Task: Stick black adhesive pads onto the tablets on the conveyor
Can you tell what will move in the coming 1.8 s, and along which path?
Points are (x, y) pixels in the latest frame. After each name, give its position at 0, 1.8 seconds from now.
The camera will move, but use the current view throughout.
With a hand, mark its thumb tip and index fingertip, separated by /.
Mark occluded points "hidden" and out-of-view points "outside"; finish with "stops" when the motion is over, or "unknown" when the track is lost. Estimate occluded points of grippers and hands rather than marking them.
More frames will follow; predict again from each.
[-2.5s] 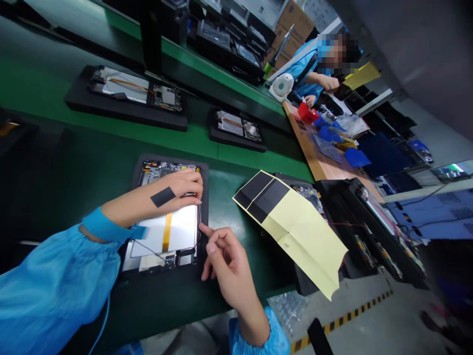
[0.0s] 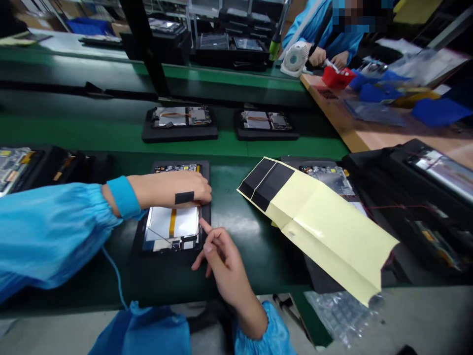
black adhesive pad: (185, 197) (140, 217)
left hand: (201, 201)/(193, 209) (182, 222)/(196, 228)

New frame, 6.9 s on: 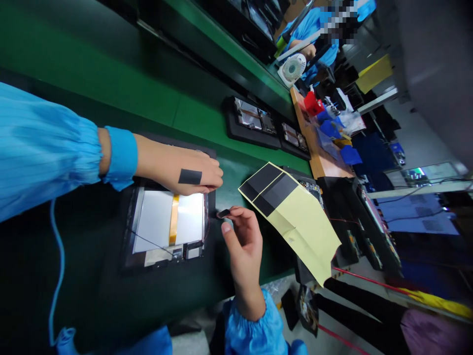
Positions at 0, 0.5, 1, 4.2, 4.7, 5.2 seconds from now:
black adhesive pad: (223, 213) (214, 220) hidden (219, 222) (214, 211) (210, 205)
black adhesive pad: hidden hidden (159, 235) (172, 188) (187, 180) (191, 177)
right hand: (223, 222)/(229, 215) (206, 234)/(214, 222) (207, 233)/(216, 223) (216, 227)/(224, 226) (207, 219)/(218, 218) (202, 215)/(214, 211)

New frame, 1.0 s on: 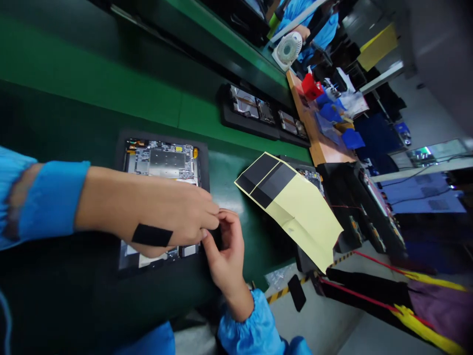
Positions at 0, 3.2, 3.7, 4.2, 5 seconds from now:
black adhesive pad: hidden (214, 218) (208, 206) (203, 201) (202, 195)
black adhesive pad: (152, 235) (164, 186) (179, 177) (182, 173) (185, 169)
left hand: (187, 235)/(177, 241) (194, 202)/(195, 220) (202, 196)/(194, 202) (203, 188)/(194, 194) (200, 184)/(196, 189)
right hand: (204, 229)/(211, 219) (211, 223)/(220, 221) (200, 215)/(213, 213) (195, 212)/(209, 206) (189, 205)/(204, 202)

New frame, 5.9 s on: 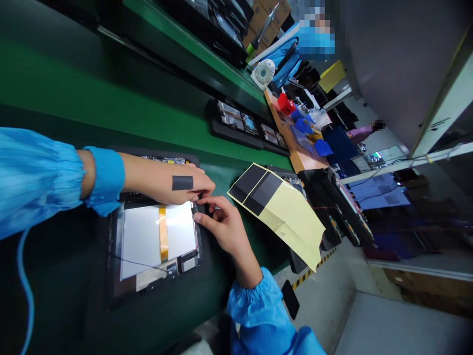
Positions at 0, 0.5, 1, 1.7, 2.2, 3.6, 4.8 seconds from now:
right hand: (189, 214)/(195, 206) (192, 249)/(189, 228) (204, 227)/(199, 221) (204, 220)/(198, 225) (200, 219)/(192, 224) (197, 224)/(194, 224) (195, 231)/(192, 232)

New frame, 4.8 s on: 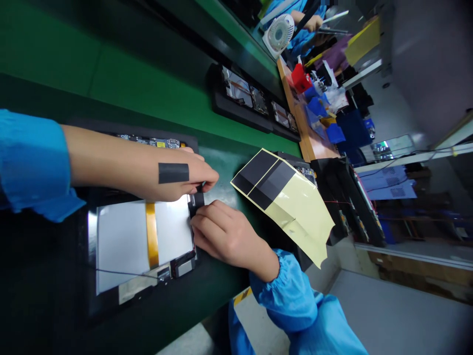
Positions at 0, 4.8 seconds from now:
right hand: (193, 229)/(190, 228) (234, 226)/(234, 189)

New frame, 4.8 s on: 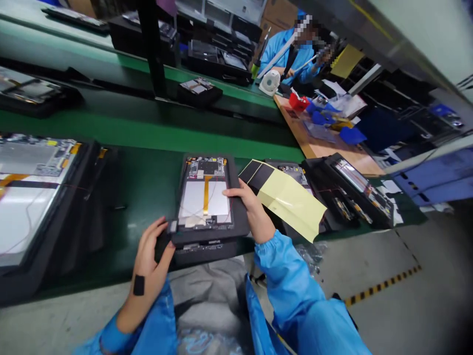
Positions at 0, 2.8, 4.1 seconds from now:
right hand: (221, 189)/(226, 178) (213, 275)/(212, 285) (221, 226)/(225, 231)

